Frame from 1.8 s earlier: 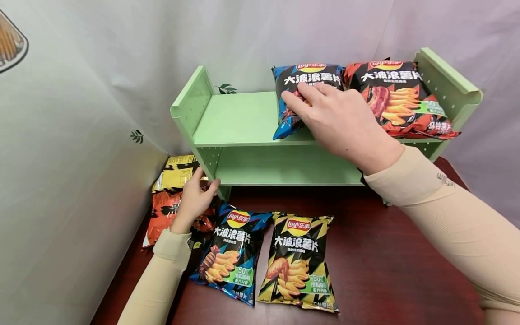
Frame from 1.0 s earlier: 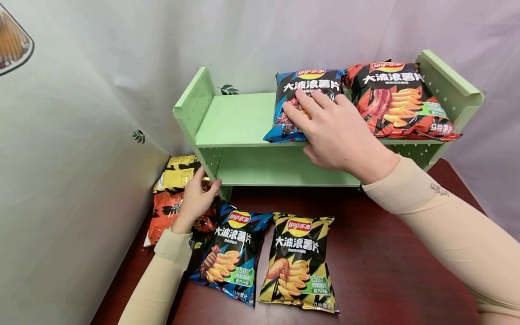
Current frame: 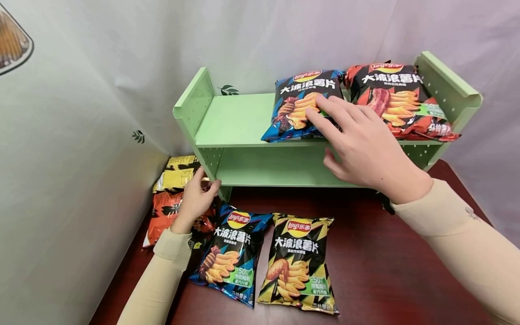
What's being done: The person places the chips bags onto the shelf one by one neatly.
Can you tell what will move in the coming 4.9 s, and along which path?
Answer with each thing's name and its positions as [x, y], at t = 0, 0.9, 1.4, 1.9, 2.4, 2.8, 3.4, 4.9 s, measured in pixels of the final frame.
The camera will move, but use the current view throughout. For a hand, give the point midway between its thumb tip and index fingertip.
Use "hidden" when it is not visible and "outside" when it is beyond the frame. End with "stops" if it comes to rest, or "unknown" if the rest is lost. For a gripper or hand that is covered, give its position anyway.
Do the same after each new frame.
left hand: [213, 173] [213, 172] [213, 173] [213, 173] [213, 173] [213, 173] [211, 188] [287, 277]
right hand: [317, 129] [401, 169] [431, 171] [419, 173] [412, 176] [410, 180] stops

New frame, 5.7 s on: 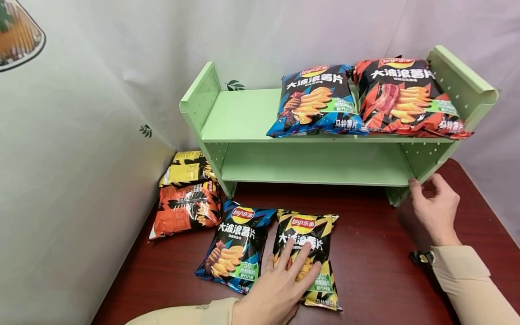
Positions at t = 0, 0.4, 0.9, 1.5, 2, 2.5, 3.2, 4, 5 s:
yellow Lay's chips bag: [303, 257] [304, 257] [305, 258] [306, 258] [306, 260] [304, 259] [292, 249] [257, 234] [213, 200]
left hand: [310, 287] [311, 280] [311, 276] [312, 273] [313, 272] [309, 273] [296, 264] [260, 248] [210, 219]

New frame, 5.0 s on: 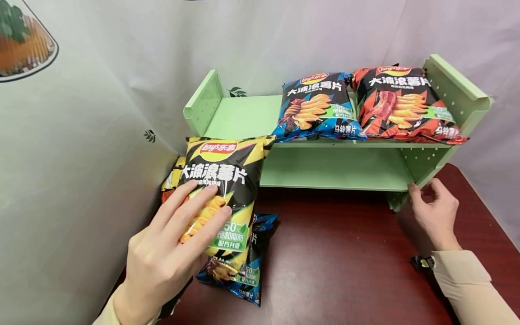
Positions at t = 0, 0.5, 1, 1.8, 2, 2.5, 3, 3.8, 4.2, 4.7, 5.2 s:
yellow Lay's chips bag: [215, 202] [208, 166] [220, 136] [236, 102] [239, 102] [243, 101] [242, 104] [242, 105] stops
left hand: [213, 220] [205, 180] [213, 144] [232, 104] [237, 101] [238, 99] [236, 103] [233, 116] [235, 122] [234, 124] [227, 134]

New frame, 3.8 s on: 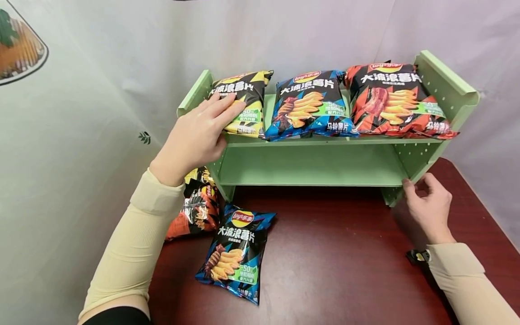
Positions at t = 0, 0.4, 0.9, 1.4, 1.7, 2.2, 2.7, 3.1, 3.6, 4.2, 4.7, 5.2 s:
left hand: [227, 116] [229, 122] [228, 124] [221, 134] [217, 146] [219, 179] [227, 207] [226, 220] [229, 254] [233, 282] [234, 277] [235, 277]

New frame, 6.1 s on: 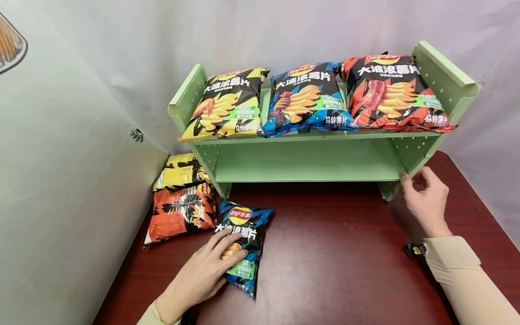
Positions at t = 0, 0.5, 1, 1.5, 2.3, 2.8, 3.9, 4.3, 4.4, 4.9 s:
blue Lay's chips bag: [234, 248] [233, 246] [234, 246] [236, 245] [236, 240] [230, 224] [242, 162] [241, 153] stops
left hand: [231, 267] [231, 263] [231, 259] [234, 257] [231, 257] [224, 238] [239, 165] [239, 152] [240, 151] [244, 156]

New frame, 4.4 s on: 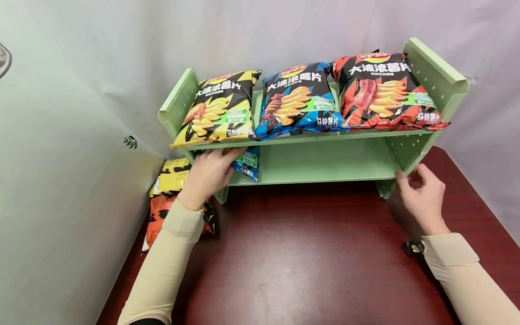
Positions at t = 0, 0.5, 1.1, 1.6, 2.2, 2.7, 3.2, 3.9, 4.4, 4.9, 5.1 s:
left hand: [234, 154] [238, 159] [243, 168] [241, 168] [242, 168] [242, 170] [243, 178] [227, 207] [206, 214] [187, 216] [183, 217]

